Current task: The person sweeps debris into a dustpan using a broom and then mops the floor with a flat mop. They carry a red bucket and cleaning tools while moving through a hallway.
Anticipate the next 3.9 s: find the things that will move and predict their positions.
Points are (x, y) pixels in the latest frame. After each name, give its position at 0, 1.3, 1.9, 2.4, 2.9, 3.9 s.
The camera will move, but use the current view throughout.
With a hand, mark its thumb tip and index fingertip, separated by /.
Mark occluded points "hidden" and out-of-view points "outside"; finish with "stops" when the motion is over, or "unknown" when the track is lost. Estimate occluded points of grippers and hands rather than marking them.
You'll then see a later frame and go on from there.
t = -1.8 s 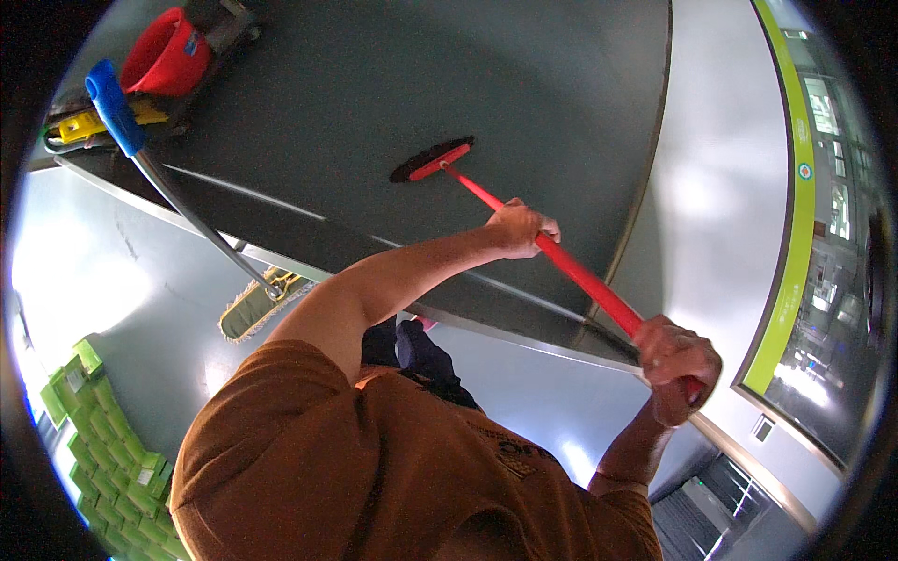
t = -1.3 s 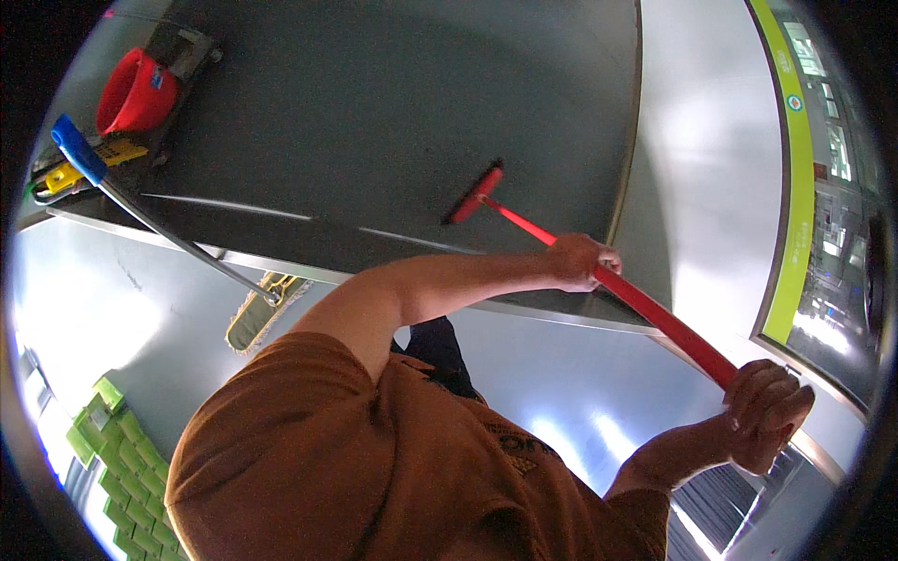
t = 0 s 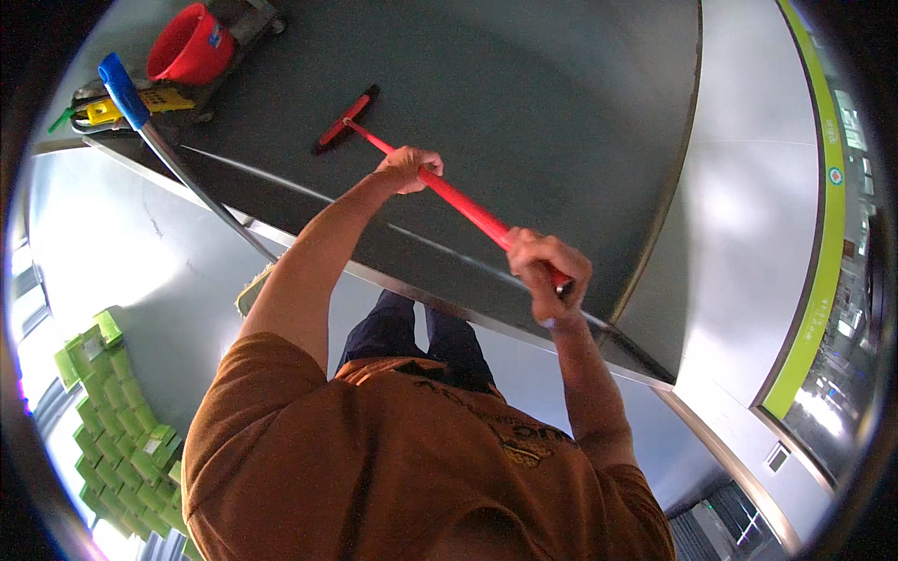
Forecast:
red broom: (387, 150) (426, 142) (503, 263) (388, 196) (410, 197) (470, 202)
left hand: (432, 178)/(437, 171) (469, 174)/(473, 170) (561, 315)/(570, 304) (464, 243)/(463, 234) (470, 243)/(473, 236) (481, 231)/(485, 227)
right hand: (526, 263)/(524, 265) (583, 273)/(576, 280) (677, 516)/(669, 502) (574, 432)/(570, 424) (543, 401)/(546, 410) (558, 391)/(563, 393)

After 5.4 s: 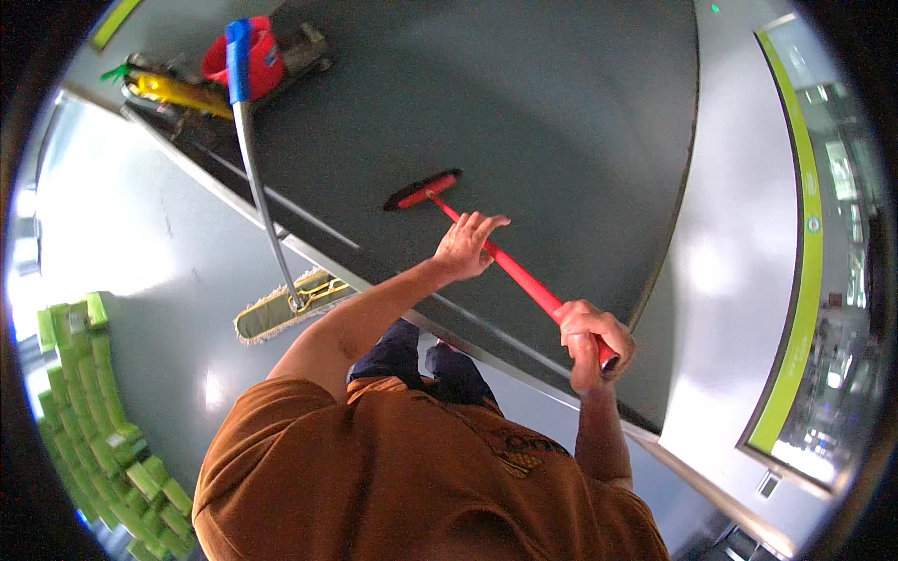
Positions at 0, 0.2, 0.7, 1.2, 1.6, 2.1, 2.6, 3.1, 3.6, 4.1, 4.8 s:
red broom: (488, 247) (451, 257) (462, 270) (60, 433) hidden (31, 266) (69, 225) (59, 240) (98, 163) (110, 114) (173, 131)
left hand: (488, 252)/(502, 225) (412, 297)/(414, 266) (362, 401)/(356, 386) (254, 442)/(248, 429) (239, 446)/(233, 435) (216, 440)/(212, 433) (201, 436)/(200, 432) (134, 374)/(132, 369) (132, 311)/(134, 304) (123, 212)/(126, 204) (155, 84)/(163, 76)
right hand: (583, 327)/(577, 329) (534, 307)/(532, 306) (589, 201)/(596, 196) unknown

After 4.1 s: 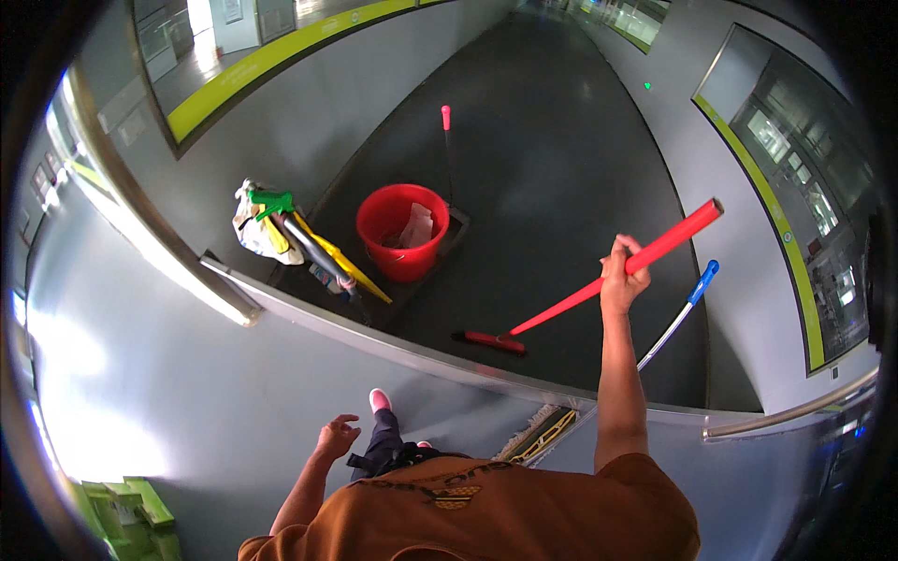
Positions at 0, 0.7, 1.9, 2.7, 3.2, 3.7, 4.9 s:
red broom: (572, 300) (528, 327) (491, 338) (493, 341) (565, 346) (540, 349) (519, 341)
metal dustpan with long pink-tipped handle: (452, 224) (452, 224) (444, 225) (478, 244) (492, 316) (459, 317) (452, 321)
left hand: (358, 430)/(354, 419) (392, 256)/(395, 247) (453, 120)/(439, 113) (504, 145)/(502, 151) (521, 233)/(522, 234) (501, 272)/(501, 274) (476, 284)/(479, 284)
right hand: (616, 242)/(616, 237) (545, 354)/(545, 348) (478, 412)/(493, 401) (479, 406)/(496, 400) (543, 386)/(557, 385) (526, 380)/(538, 367) (519, 382)/(525, 373)

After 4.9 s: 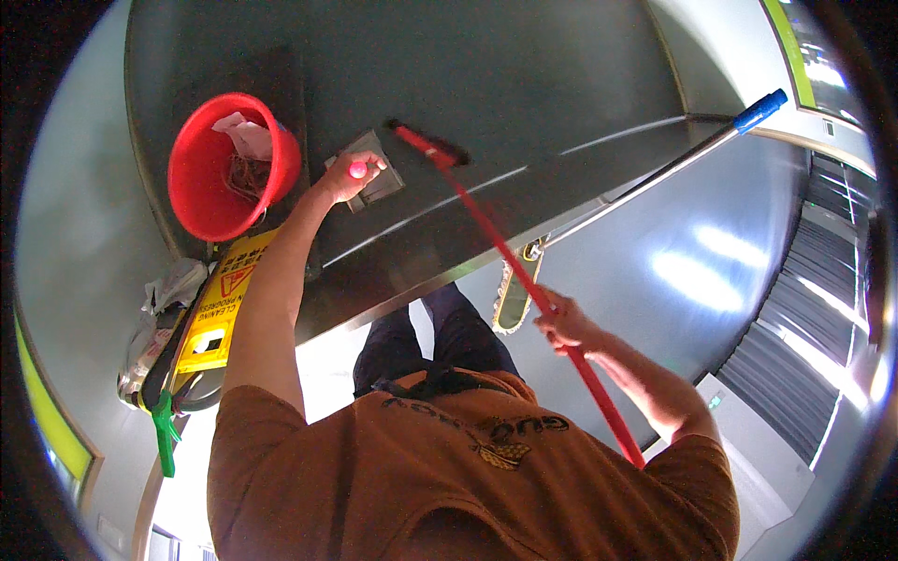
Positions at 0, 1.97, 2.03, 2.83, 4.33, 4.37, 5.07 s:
red broom: (500, 243) (517, 228) (524, 225) (441, 207) (576, 212) (575, 217) (558, 220)
metal dustpan with long pink-tipped handle: (370, 171) (352, 176) (356, 172) (369, 87) (365, 172) (366, 173) (368, 185)
left hand: (377, 172)/(380, 168) (346, 138)/(346, 134) (344, 126)/(343, 123) (340, 46)/(337, 36) (355, 156)/(355, 150) (356, 158)/(356, 151) (369, 188)/(368, 183)
right hand: (539, 324)/(532, 286) (591, 329)/(579, 286) (600, 324)/(588, 282) (533, 261)/(505, 227) (661, 293)/(640, 255) (662, 297)/(641, 260) (631, 285)/(614, 249)

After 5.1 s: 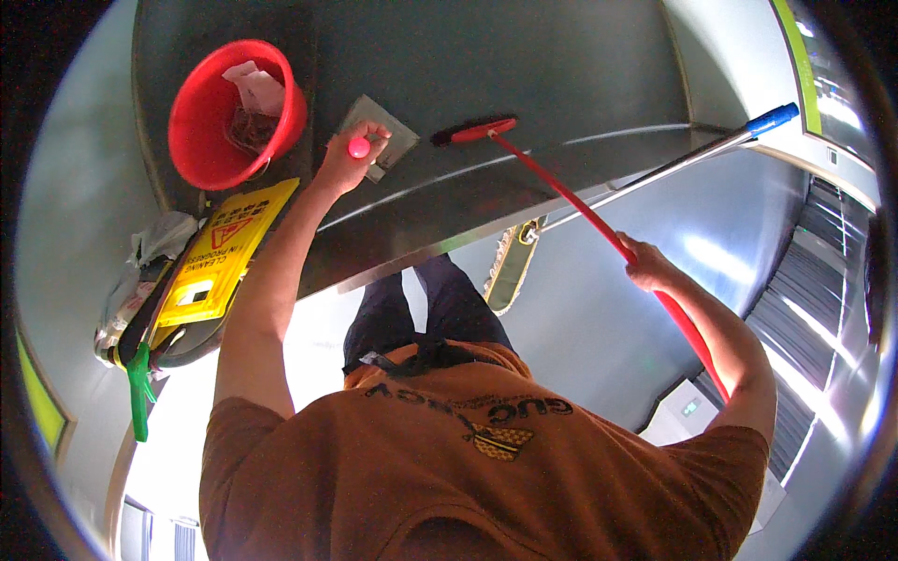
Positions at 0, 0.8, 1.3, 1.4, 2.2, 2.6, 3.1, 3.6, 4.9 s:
red broom: (568, 195) (552, 189) (569, 165) (542, 180) (513, 187) (513, 180) (484, 218) (575, 146) (524, 145)
metal dustpan with long pink-tipped handle: (384, 136) (363, 134) (371, 137) (371, 141) (377, 142) (375, 141) (372, 148) (380, 139) (384, 125)
left hand: (386, 139)/(385, 134) (369, 150)/(369, 146) (383, 132)/(382, 127) (389, 124)/(388, 121) (387, 123)/(386, 119) (381, 127)/(380, 123) (381, 124)/(382, 119) stops
right hand: (636, 265)/(621, 229) (600, 261)/(592, 224) (573, 206)/(573, 177) (555, 233)/(553, 199) (558, 279)/(547, 233) (561, 267)/(549, 225) (549, 304)/(534, 262) (587, 209)/(589, 174) (568, 218)/(555, 183)

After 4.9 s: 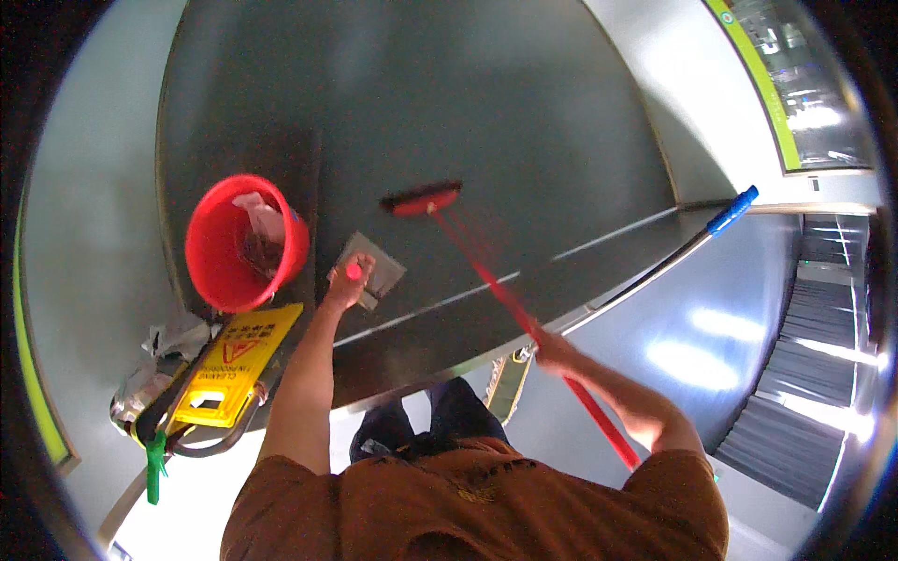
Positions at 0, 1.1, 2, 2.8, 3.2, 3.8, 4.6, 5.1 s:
red broom: (497, 288) (461, 365) (534, 287) (512, 343) (526, 332) (537, 329) (532, 326) (527, 326)
metal dustpan with long pink-tipped handle: (373, 271) (365, 292) (370, 282) (379, 306) (411, 354) (241, 554) (178, 292) (159, 286)
left hand: (371, 265)/(370, 264) (368, 276)/(372, 270) (366, 276)/(369, 270) (373, 260)/(370, 259) (101, 275)/(115, 257) unknown
right hand: (539, 352)/(527, 320) (502, 426)/(495, 395) (540, 326)/(539, 308) (527, 418)/(526, 389) (524, 377)/(527, 369) (549, 372)/(548, 362) (549, 381)/(547, 362) (542, 380)/(542, 363)

